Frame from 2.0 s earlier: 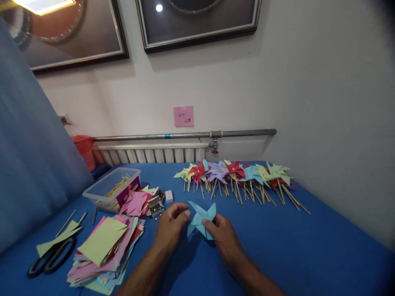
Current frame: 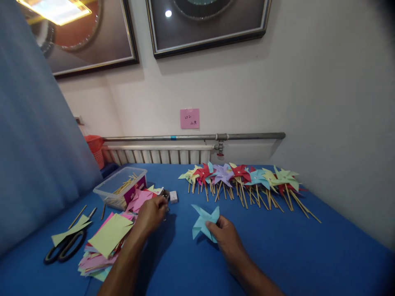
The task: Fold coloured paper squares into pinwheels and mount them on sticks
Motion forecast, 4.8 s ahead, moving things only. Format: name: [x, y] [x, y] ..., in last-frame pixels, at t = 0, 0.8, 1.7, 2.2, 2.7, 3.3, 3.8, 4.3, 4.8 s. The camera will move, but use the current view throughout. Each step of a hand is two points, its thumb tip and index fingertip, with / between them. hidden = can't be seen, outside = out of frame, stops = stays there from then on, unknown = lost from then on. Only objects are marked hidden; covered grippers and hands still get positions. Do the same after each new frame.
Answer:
left hand: [168, 207]/[170, 209] [159, 219]/[164, 222] [161, 218]/[164, 222] [162, 212]/[165, 213] [161, 207]/[164, 210] [164, 210]/[167, 215] [165, 212]/[167, 217] [167, 215]/[169, 218] [172, 217]/[175, 220]

